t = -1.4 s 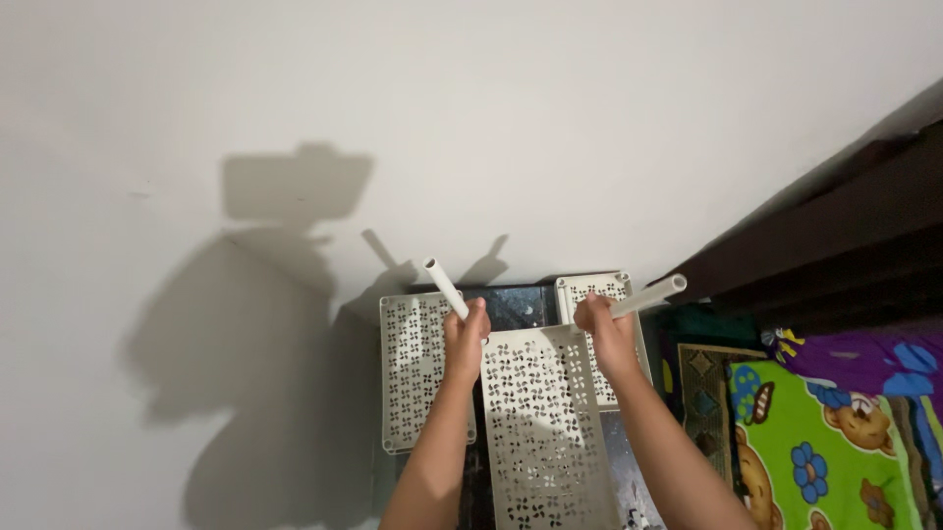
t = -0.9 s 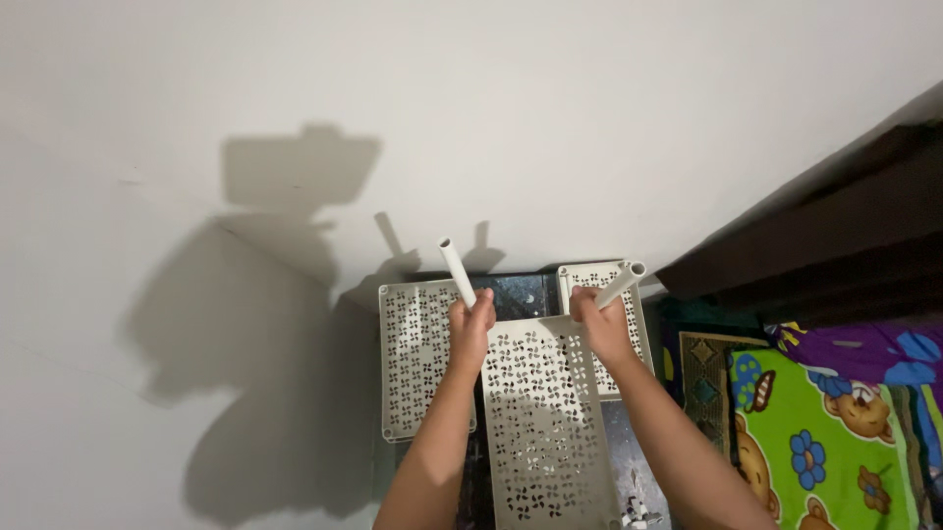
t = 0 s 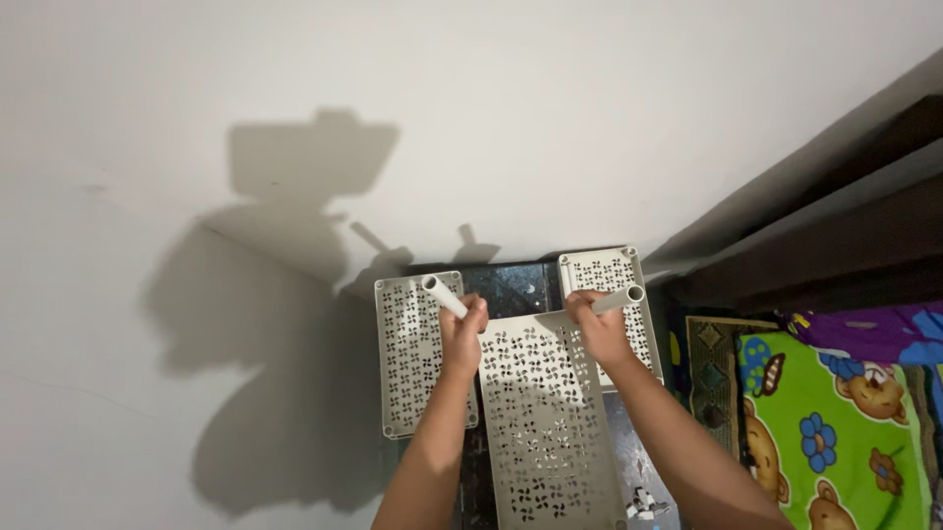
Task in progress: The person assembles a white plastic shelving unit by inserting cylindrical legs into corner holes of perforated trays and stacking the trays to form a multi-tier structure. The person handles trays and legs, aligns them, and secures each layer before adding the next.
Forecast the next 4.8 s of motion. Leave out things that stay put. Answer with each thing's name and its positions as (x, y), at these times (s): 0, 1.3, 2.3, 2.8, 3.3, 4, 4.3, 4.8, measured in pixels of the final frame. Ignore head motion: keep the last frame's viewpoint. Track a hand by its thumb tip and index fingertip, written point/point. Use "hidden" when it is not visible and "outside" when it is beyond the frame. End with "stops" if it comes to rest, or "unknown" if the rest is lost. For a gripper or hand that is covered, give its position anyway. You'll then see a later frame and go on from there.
white plastic tube leg: (451, 302) (468, 320) (479, 287) stops
white plastic tube leg: (609, 302) (605, 300) (621, 273) stops
white plastic tube leg: hidden hidden hidden hidden hidden (603, 409) (543, 438) (469, 499)
white plastic tube leg: hidden hidden hidden hidden hidden (607, 391) (613, 377) (752, 499)
left hand: (482, 301)/(475, 324) (499, 328)/(483, 342) (502, 366)/(467, 335) (503, 358)/(467, 329) (486, 366)/(463, 334) (620, 499)/(617, 471) (548, 474)/(559, 464) (509, 495)/outside
right hand: (572, 298)/(580, 322) (572, 302)/(579, 323) (602, 320)/(617, 317) (562, 335)/(579, 330) (559, 345)/(572, 344) (604, 497)/(594, 460) (632, 484)/(624, 447) (698, 498)/outside

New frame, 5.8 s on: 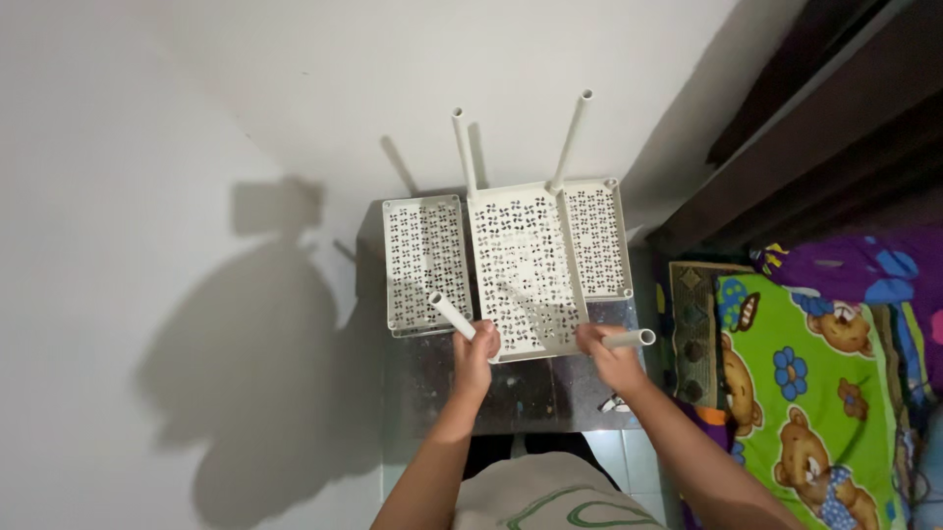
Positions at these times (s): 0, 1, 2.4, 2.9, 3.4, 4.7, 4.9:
white plastic tube leg: (458, 321) (495, 354) hidden (482, 381) (482, 381) hidden hidden
white plastic tube leg: (620, 340) (612, 338) (590, 377) (590, 377) (590, 377) (590, 377) hidden
white perforated plastic tray: (595, 240) (595, 240) (585, 244) (600, 239) (731, 200) (527, 261) (529, 262)
left hand: (487, 327)/(480, 350) (515, 350)/(510, 350) (472, 356)/(477, 381) (487, 365)/(475, 359) (434, 364)/(488, 335) (442, 355)/(459, 335) (458, 356)/(435, 323)
right hand: (581, 334)/(587, 350) (601, 346)/(595, 332) (621, 274)/(634, 278) (656, 270)/(655, 279) (734, 336)/(707, 333) (609, 351)/(595, 339) (610, 357)/(602, 350)

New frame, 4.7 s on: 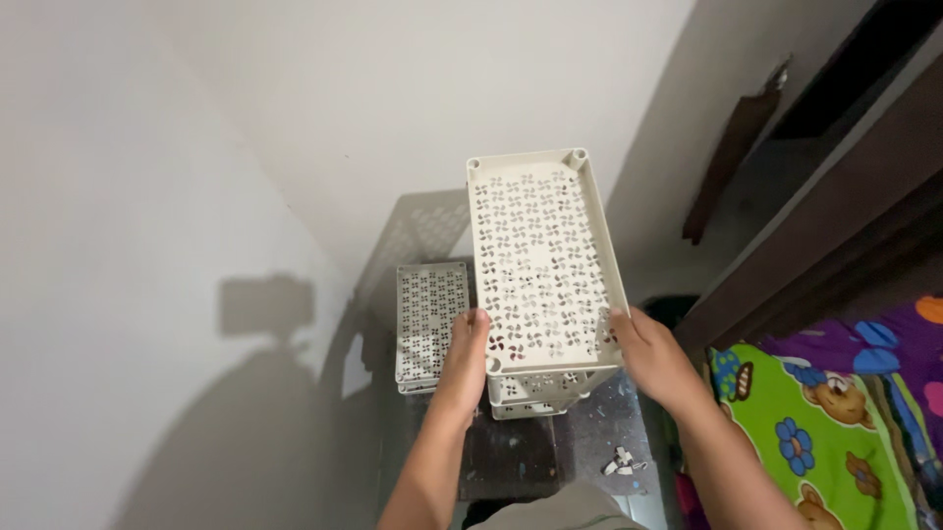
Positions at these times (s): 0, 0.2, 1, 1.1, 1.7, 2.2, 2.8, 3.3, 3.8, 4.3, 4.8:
white perforated plastic tray: (541, 259) (542, 257) (540, 261) (539, 262) (538, 263) (541, 250) (547, 247) (542, 247) (541, 247) (542, 243) (561, 258)
left hand: (479, 307)/(489, 307) (493, 303)/(470, 293) (489, 317)/(487, 311) (489, 316)/(489, 307) (486, 322)/(488, 312) (498, 291)/(475, 275) (501, 134)/(492, 159) (490, 135)/(486, 155) (480, 134)/(481, 157) (480, 136)/(479, 163) (481, 160)/(510, 187)
right hand: (615, 311)/(603, 314) (616, 313)/(609, 319) (614, 318)/(604, 311) (612, 322)/(602, 309) (612, 322)/(602, 307) (614, 289)/(602, 284) (591, 122)/(566, 143) (579, 131)/(574, 149) (576, 131)/(571, 152) (577, 122)/(571, 140) (510, 148)/(519, 159)

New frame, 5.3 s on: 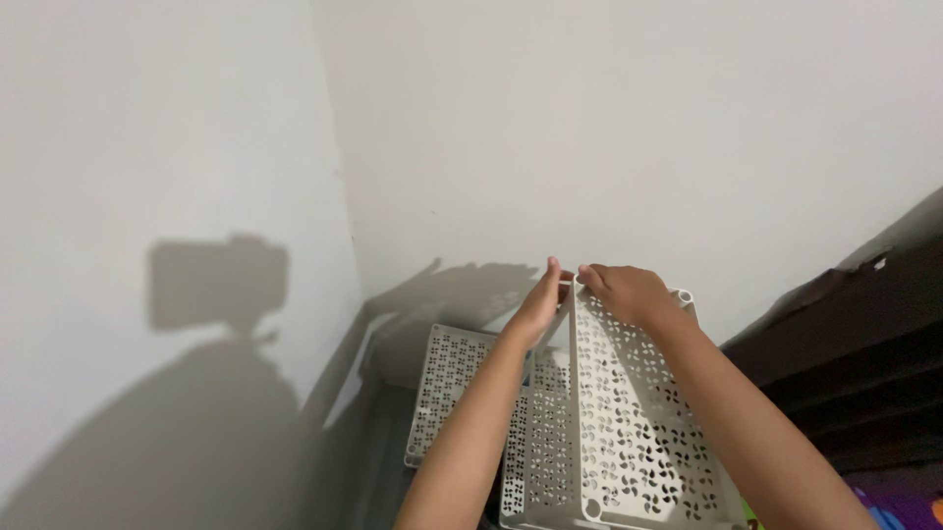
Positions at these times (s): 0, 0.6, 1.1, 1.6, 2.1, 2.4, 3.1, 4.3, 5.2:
white perforated plastic tray: (641, 397) (617, 387) (615, 387) (626, 383) stops
white perforated plastic tray: hidden hidden hidden (700, 400) (629, 416) (630, 422) (620, 459) stops
white plastic tube leg: hidden hidden hidden hidden (605, 418) (605, 418) (607, 440) (781, 322) (609, 168)
left hand: (551, 257)/(581, 280) (604, 254)/(580, 290) (602, 253)/(577, 290) (613, 268)/(598, 261) (590, 462)/(577, 425) (497, 417)/(507, 375) (524, 413)/(551, 390) (647, 377)/(652, 343) (578, 244)/(565, 232)
right hand: (583, 268)/(587, 282) (642, 250)/(631, 283) (642, 258)/(631, 287) (679, 289)/(655, 297) (614, 462)/(618, 460) (618, 481)/(620, 479) (592, 482)/(606, 473) (692, 384)/(687, 359) (580, 221)/(583, 216)

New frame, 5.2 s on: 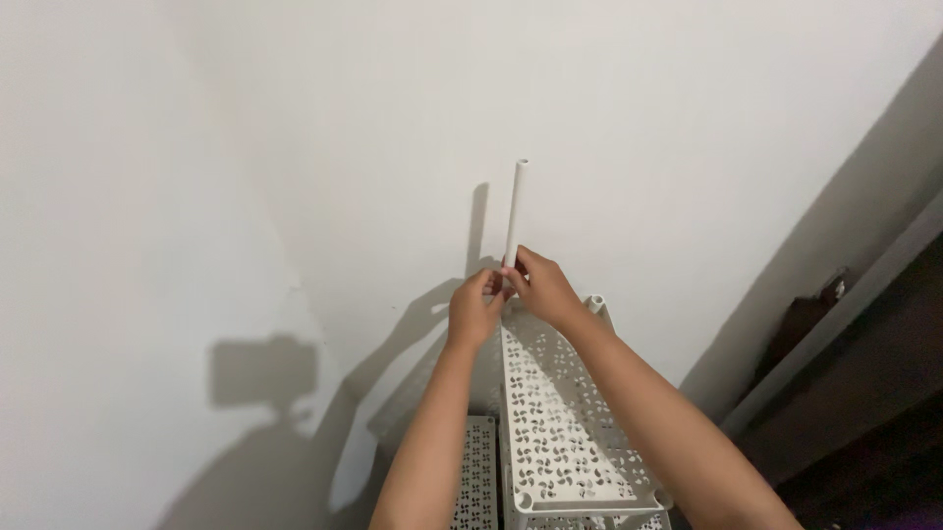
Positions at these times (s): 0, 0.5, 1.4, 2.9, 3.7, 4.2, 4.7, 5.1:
white plastic tube leg: (516, 225) (523, 224) (497, 237) stops
white plastic tube leg: hidden hidden hidden (668, 507) (636, 235) (607, 229) (606, 233) (625, 257)
left hand: (513, 292)/(501, 284) (510, 295)/(499, 289) (537, 311)/(514, 284) outside (608, 303)/(614, 285) (578, 288)/(580, 281) (573, 300)/(571, 291) (655, 422)/(643, 365)
right hand: (504, 270)/(509, 267) (507, 267)/(511, 263) (558, 268)/(566, 248) outside (606, 291)/(622, 281) (584, 272)/(591, 272) (584, 276)/(589, 271) (641, 355)/(649, 347)

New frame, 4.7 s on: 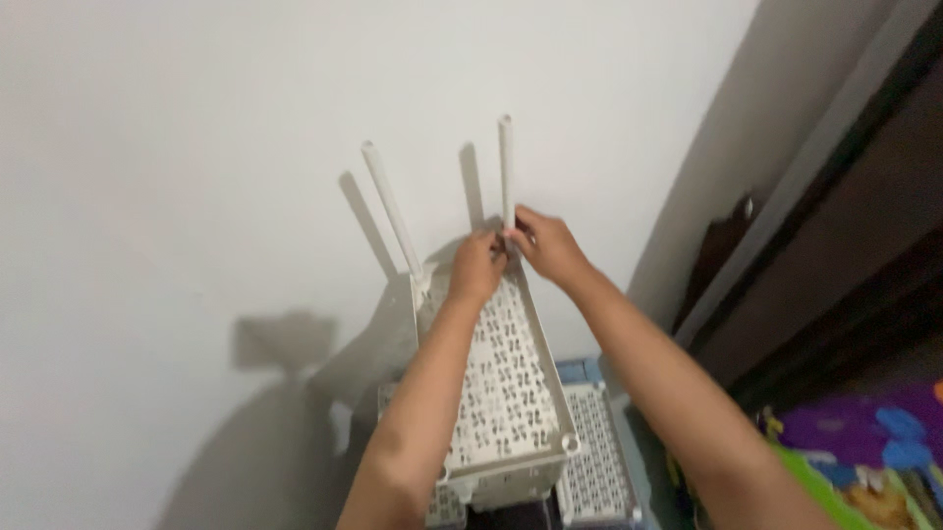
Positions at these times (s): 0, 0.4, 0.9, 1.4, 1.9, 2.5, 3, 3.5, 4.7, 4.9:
white plastic tube leg: hidden hidden (574, 446) (568, 434) (653, 385) (616, 325) (597, 321) (590, 336) (503, 381) (503, 381)
left hand: (504, 255)/(501, 247) (580, 362)/(561, 309) outside outside outside (579, 408)/(576, 388) (575, 404)/(565, 394) (580, 408)/(563, 397) (596, 514)/(596, 511) (592, 526)/(592, 523)
right hand: (503, 230)/(509, 224) (580, 295)/(586, 287) (580, 485)/(591, 479) (563, 478)/(577, 477) (613, 438)/(610, 432) (582, 402)/(577, 378) (567, 369)/(578, 356) (562, 387)/(575, 376) (568, 477)/(576, 477) (572, 471)/(577, 472)

